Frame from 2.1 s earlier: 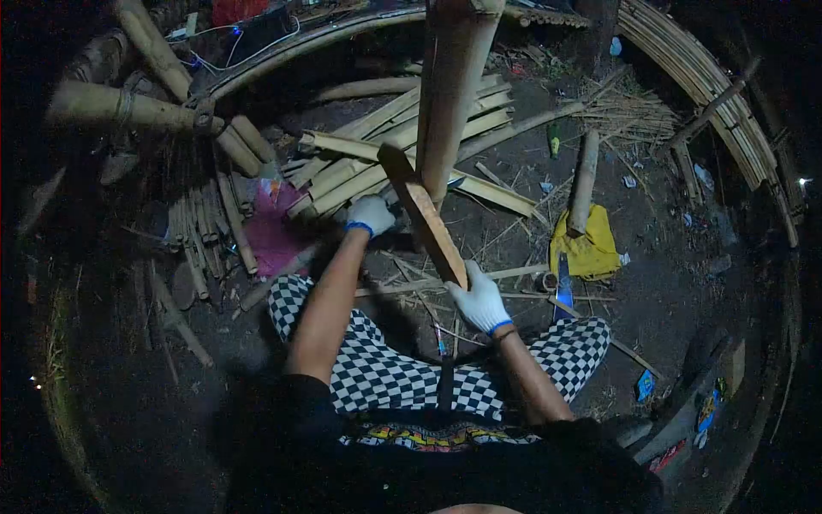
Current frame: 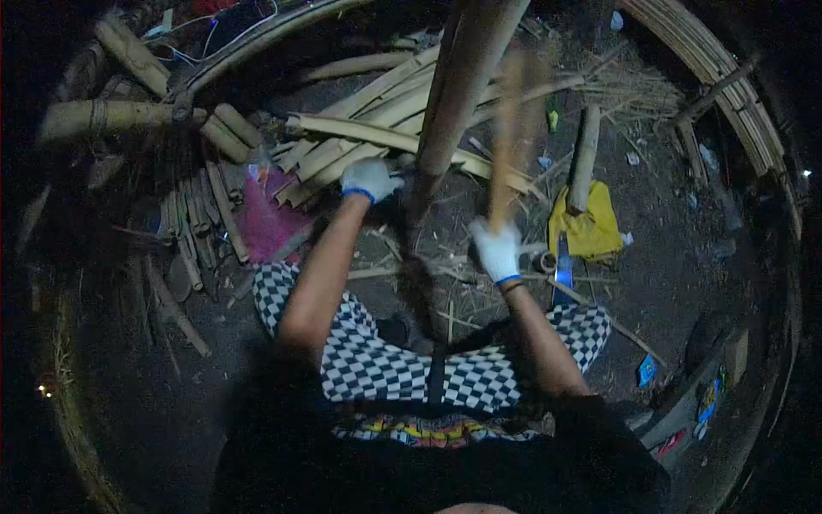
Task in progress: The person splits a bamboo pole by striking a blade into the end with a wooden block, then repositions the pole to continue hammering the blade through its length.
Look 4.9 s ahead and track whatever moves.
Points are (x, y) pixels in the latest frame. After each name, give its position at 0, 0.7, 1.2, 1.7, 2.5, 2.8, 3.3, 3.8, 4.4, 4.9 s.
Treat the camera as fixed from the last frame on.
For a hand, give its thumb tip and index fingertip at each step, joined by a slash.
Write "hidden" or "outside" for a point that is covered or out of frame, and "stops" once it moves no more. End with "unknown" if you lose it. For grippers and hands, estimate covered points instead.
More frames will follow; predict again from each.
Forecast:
thick bamboo pole: (457, 87) (456, 85) (418, 81) (381, 96) (377, 113) (374, 108) (388, 102) (420, 118) (418, 99) (429, 90)
wooden block: (507, 154) (633, 195) (486, 267) (487, 270) (489, 288) (483, 287) (477, 279) stops
machete blade: (403, 177) (392, 190) (386, 222) (363, 205) (358, 198) (353, 195) (370, 196) (397, 176) (382, 158) (398, 184)
left hand: (405, 184)/(379, 174) (389, 201)/(369, 190) (376, 213)/(361, 211) (357, 208)/(333, 212) (353, 201)/(330, 200) (346, 204)/(328, 201) (367, 208)/(340, 207) (383, 187)/(362, 180) (376, 174)/(350, 161) (389, 196)/(368, 191)
right hand: (496, 237)/(493, 228) (540, 227)/(548, 205) (495, 248)/(481, 248) (485, 256)/(479, 261) (486, 270)/(482, 278) (480, 270)/(477, 278) (473, 265)/(468, 269) (481, 266)/(476, 271) (473, 267)/(467, 276) (475, 268)/(470, 275)

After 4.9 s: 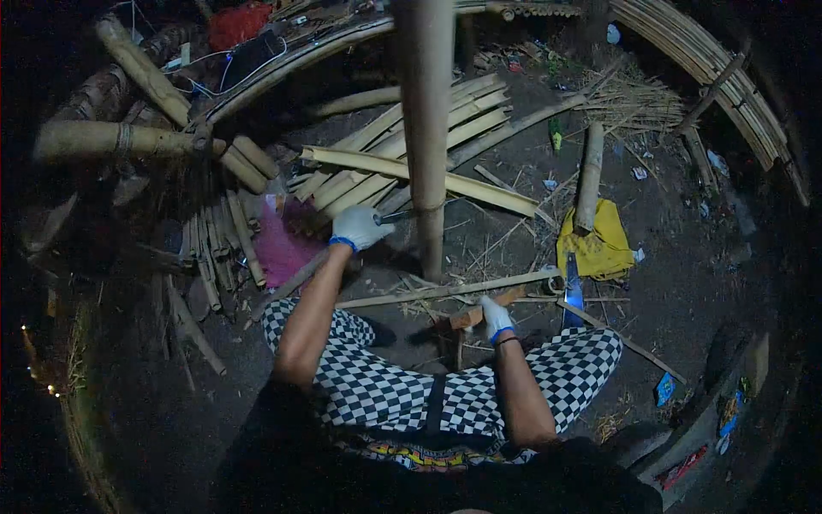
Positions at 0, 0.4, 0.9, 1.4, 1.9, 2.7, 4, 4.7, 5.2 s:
thick bamboo pole: (426, 122) (461, 123) (460, 129) (439, 135) (426, 128) (432, 121) (480, 130) (479, 122) (470, 108)
wooden block: (484, 308) (482, 314) (483, 310) (483, 311) (484, 309) (545, 215) (530, 204) (612, 141) (450, 198)
machete blade: (401, 215) (400, 199) (404, 196) (400, 209) (416, 207) (418, 206) (429, 212) (432, 200) (424, 211)
left hand: (392, 227)/(373, 222) (392, 215)/(373, 208) (391, 209)/(370, 203) (388, 221)/(368, 217) (403, 217)/(384, 217) (407, 220)/(385, 219) (421, 211)/(424, 185) (422, 219)/(422, 190) (419, 223)/(417, 191)
right hand: (481, 296)/(477, 303) (480, 300)/(476, 308) (477, 299)/(475, 305) (478, 296)/(475, 305) (482, 294)/(479, 304) (516, 272)/(515, 266) (508, 266)/(521, 262) (488, 237)/(498, 219) (462, 278)/(479, 265)

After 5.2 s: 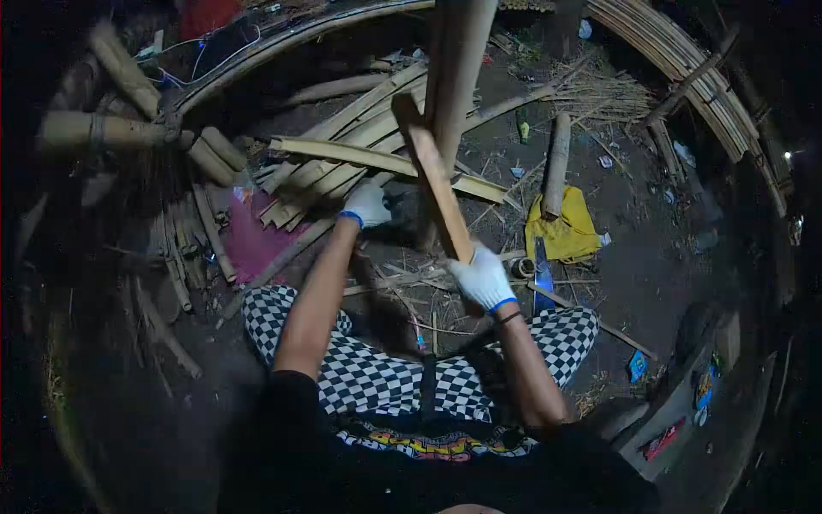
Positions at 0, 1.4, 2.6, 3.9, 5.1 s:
thick bamboo pole: (451, 96) (471, 103) (457, 113) (431, 127) (421, 118)
wooden block: (434, 182) (431, 215) (473, 223) (624, 173) (576, 93)
machete blade: (402, 197) (408, 215) (407, 216) (400, 198) (397, 197)
left hand: (397, 209)/(394, 177) (405, 224)/(390, 208) (401, 219)/(386, 218) (386, 212)/(371, 208) (381, 211)/(369, 204)
right hand: (448, 261)/(462, 249) (448, 274)/(466, 253) (478, 260)/(496, 243) (539, 191)/(544, 166) (539, 150)/(570, 125)

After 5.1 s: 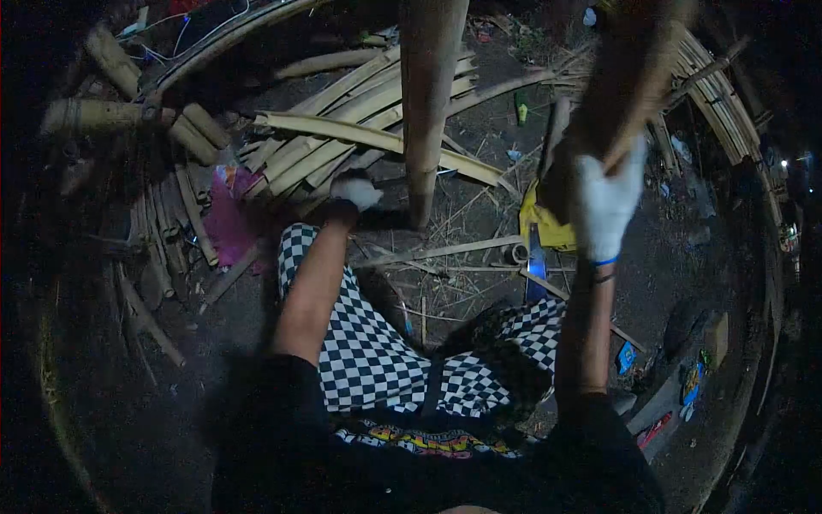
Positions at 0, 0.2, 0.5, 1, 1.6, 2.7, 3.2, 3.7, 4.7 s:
thick bamboo pole: (426, 96) (425, 105) (411, 109) (419, 109) (481, 102) (512, 83) (502, 110) (519, 102) (450, 106)
wooden block: (623, 96) (655, 181) (469, 191) (462, 204) (539, 182) (434, 196) (645, 147) (426, 178) (675, 186)
machete blade: (397, 180) (395, 180) (394, 190) (396, 182) (405, 187) (411, 181) (409, 195) (400, 200) (392, 200)
left hand: (379, 194)/(365, 186) (379, 194)/(365, 187) (383, 192)/(370, 162) (379, 193)/(368, 182) (396, 196)/(381, 184) (400, 202)/(390, 187) (398, 205)/(386, 195) (387, 209)/(377, 197) (377, 216)/(363, 212)
right hand: (577, 150)/(610, 128) (562, 188)/(568, 161) (474, 234)/(485, 221) (472, 235)/(494, 224) (490, 270)/(515, 254) (440, 260)/(457, 250) (542, 178)/(586, 143) (452, 253)/(470, 232) (588, 219)/(627, 176)

